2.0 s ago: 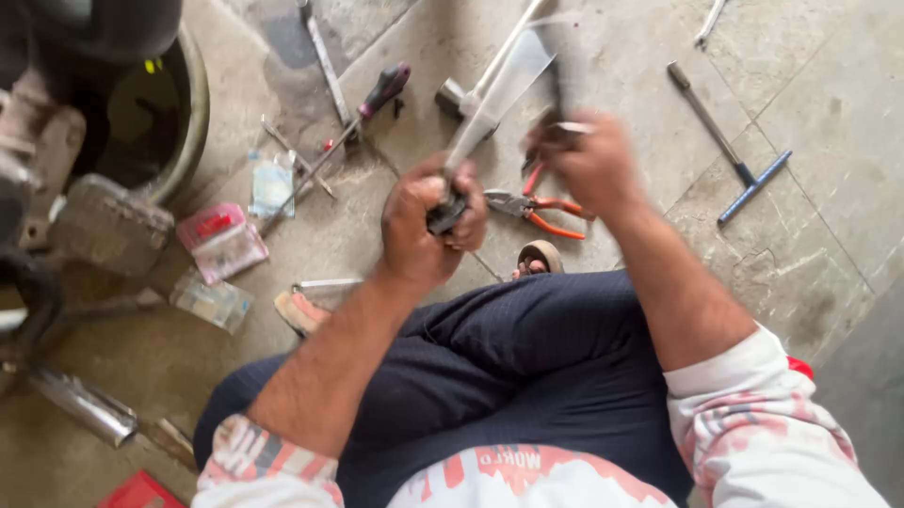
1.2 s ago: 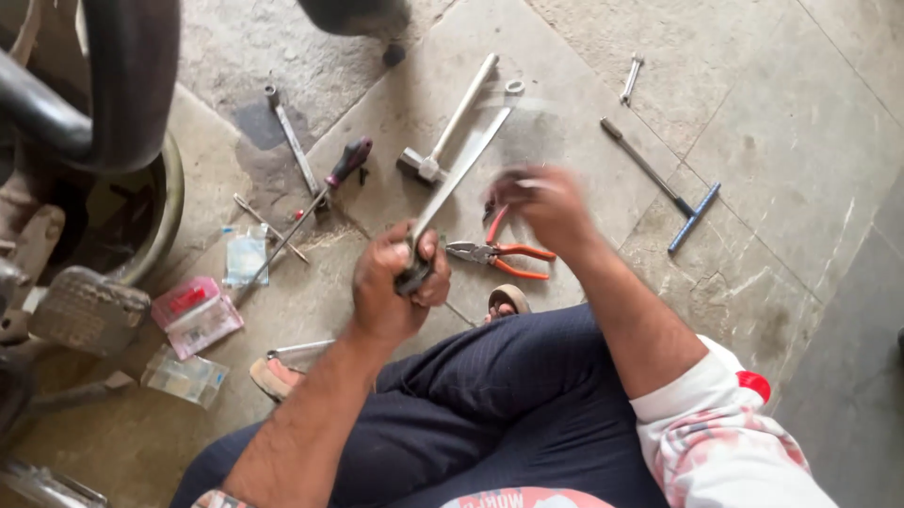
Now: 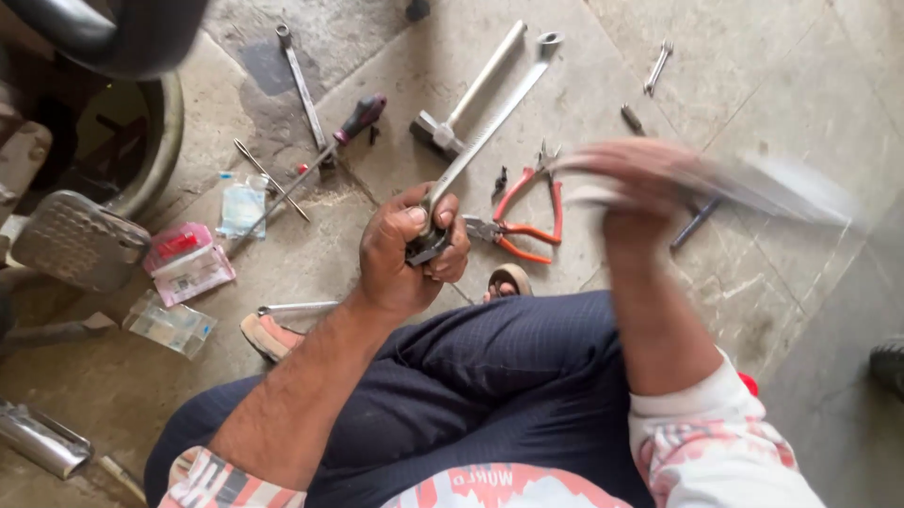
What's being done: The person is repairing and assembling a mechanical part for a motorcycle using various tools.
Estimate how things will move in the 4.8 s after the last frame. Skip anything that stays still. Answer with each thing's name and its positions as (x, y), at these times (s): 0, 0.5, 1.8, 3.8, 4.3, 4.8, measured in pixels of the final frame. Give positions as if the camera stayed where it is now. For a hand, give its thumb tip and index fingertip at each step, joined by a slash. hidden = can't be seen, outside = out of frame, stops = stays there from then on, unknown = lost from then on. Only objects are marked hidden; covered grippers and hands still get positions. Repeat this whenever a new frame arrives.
long ring spanner: (487, 130) (447, 136) (452, 129) (441, 198) (432, 196) (428, 184)
small black flanged engine part: (427, 246) (436, 246) (422, 256) (423, 276) (414, 263) (416, 251)
pink-handled combination pliers: (692, 181) (507, 140) (716, 128) hidden hidden (544, 205)
left hand: (417, 214)/(438, 220) (427, 213)/(442, 217) (410, 217)/(425, 227) (416, 245)/(423, 253) (412, 235)/(414, 251) (410, 221)/(413, 237)
right hand: (600, 171)/(583, 178) (517, 180)/(507, 182) (666, 108)/(665, 119) unknown

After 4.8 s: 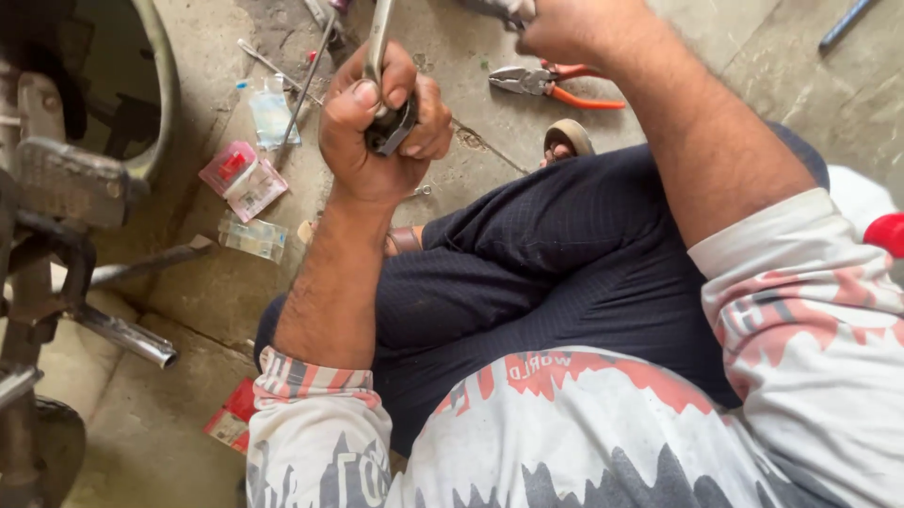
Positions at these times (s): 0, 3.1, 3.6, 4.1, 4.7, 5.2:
long ring spanner: (380, 31) outside outside outside outside outside
small black flanged engine part: (391, 127) (296, 90) (315, 112) (346, 147) (394, 100) (399, 117)
pink-handled combination pliers: (506, 8) (348, 220) (348, 220) (348, 220) (471, 105) (478, 61)
left hand: (367, 90)/(388, 110) (256, 52)/(294, 56) (275, 76)/(316, 77) (307, 115)/(346, 117) (397, 98)/(408, 89) (404, 128)/(417, 100)

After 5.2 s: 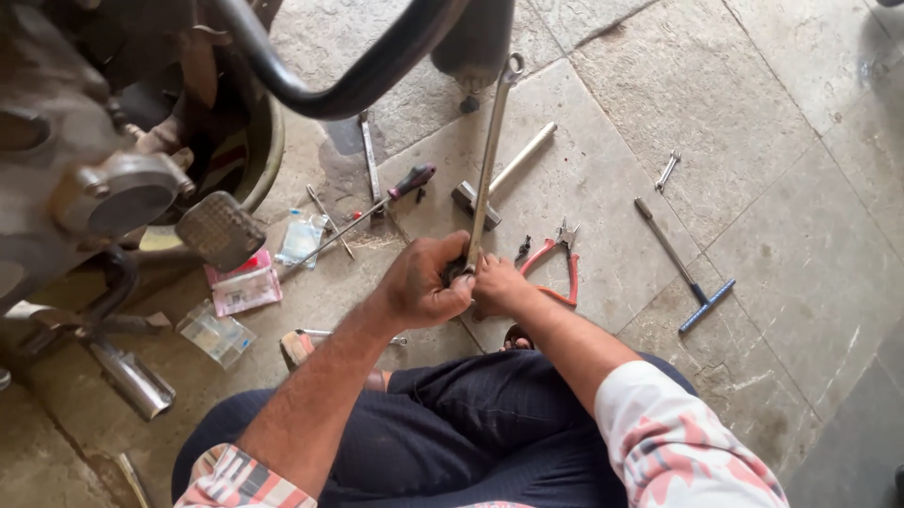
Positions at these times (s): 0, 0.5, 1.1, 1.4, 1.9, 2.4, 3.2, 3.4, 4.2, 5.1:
long ring spanner: (490, 158) (451, 173) (466, 167) (480, 179) (460, 194) (463, 186) (380, 250) (368, 255) (364, 272) (309, 217)
small black flanged engine part: (458, 274) (432, 268) (435, 282) (444, 291) (446, 303) (442, 293) (460, 295) (469, 297) (478, 273) (393, 245)
pink-handled combination pliers: (478, 260) (488, 237) (538, 200) (615, 223) (497, 197) (537, 176) (483, 223) (484, 236) (486, 281) (486, 281)
left hand: (460, 281)/(472, 268) (435, 247)/(443, 243) (432, 259)/(439, 266) (441, 269)/(449, 277) (447, 287)/(453, 291) (439, 274)/(445, 280) (458, 271)/(477, 288) (465, 270)/(490, 286) (461, 268)/(488, 258) (390, 228)/(401, 231)
right hand: (475, 322)/(460, 277) (505, 262)/(498, 238) (530, 228)/(527, 222) (606, 226)/(576, 206) (495, 224)/(507, 231) (518, 209)/(516, 209) (488, 250)/(493, 248) (469, 281)/(477, 281) (465, 252)/(462, 248) (715, 381)/(706, 374)

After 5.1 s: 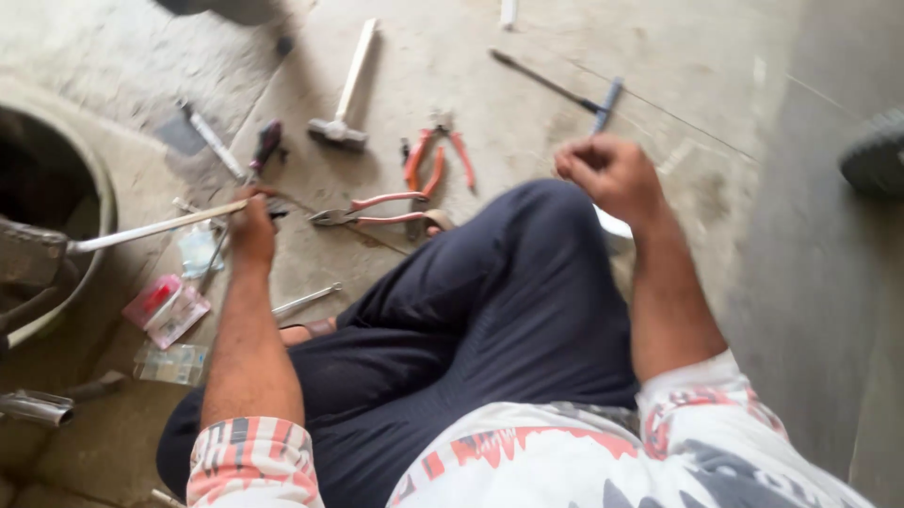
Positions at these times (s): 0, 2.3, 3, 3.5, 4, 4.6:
long ring spanner: (167, 226) (182, 103) (205, 189) (268, 236) (282, 195) (267, 188)
small black flanged engine part: (268, 212) (335, 191) (325, 262) (331, 282) (345, 222) (325, 214)
pink-handled combination pliers: (364, 212) (364, 212) (364, 212) (364, 212) (364, 212) (343, 181)
left hand: (254, 198)/(269, 196) (295, 149)/(315, 151) (297, 221)/(314, 232) (312, 267)/(328, 255) (332, 232)/(346, 207) (322, 226)/(325, 209)
right hand: (567, 161)/(562, 161) (435, 132)/(397, 101) (828, 330)/(802, 307) (705, 413)/(692, 395) (691, 252)/(662, 239) (361, 190)/(337, 163)

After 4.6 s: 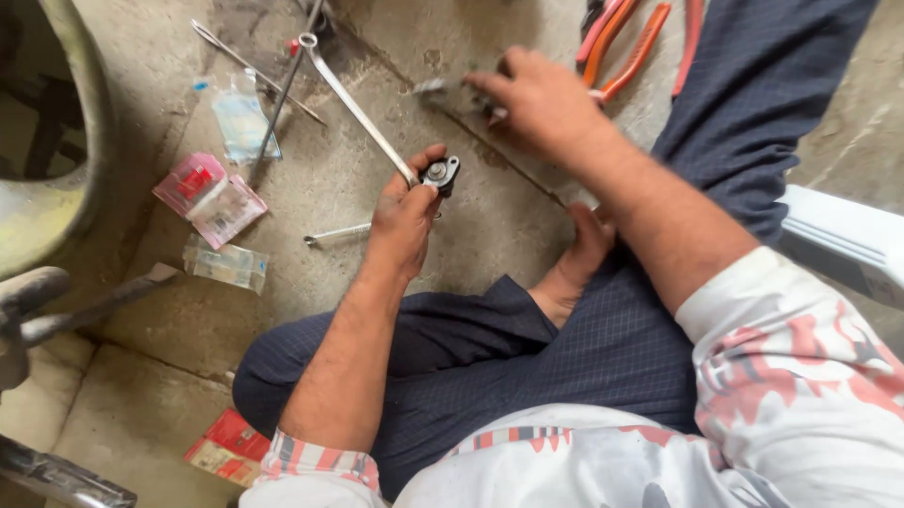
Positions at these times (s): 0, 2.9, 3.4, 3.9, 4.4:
long ring spanner: (362, 113) (411, 258) (418, 275) (427, 153) (416, 78)
small black flanged engine part: (441, 175) (484, 186) stops
pink-handled combination pliers: (473, 96) hidden hidden outside (700, 184)
left hand: (434, 189)/(440, 152) (431, 158)/(418, 156) (429, 169)/(437, 164) (433, 152)/(421, 128) (428, 135)/(424, 121)

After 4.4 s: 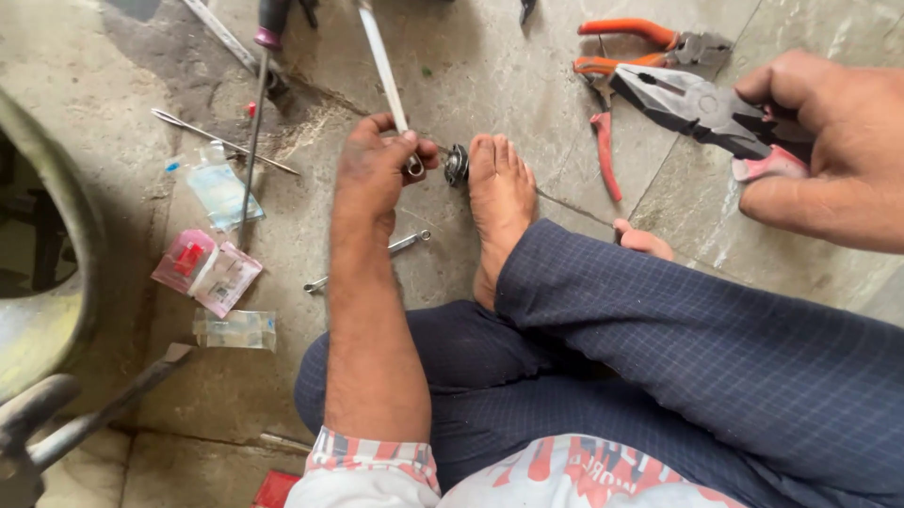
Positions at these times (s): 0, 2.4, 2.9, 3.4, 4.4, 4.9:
long ring spanner: (384, 73) (384, 100) stops
small black flanged engine part: (456, 165) hidden hidden (404, 196) (416, 179) (416, 179)
pink-handled combination pliers: (713, 116) hidden hidden outside outside outside
left hand: (414, 132)/(407, 119) (483, 154)/(466, 155) (411, 190)/(407, 188) (425, 157)/(410, 150) (288, 144)/(293, 122) (221, 138)/(195, 142)

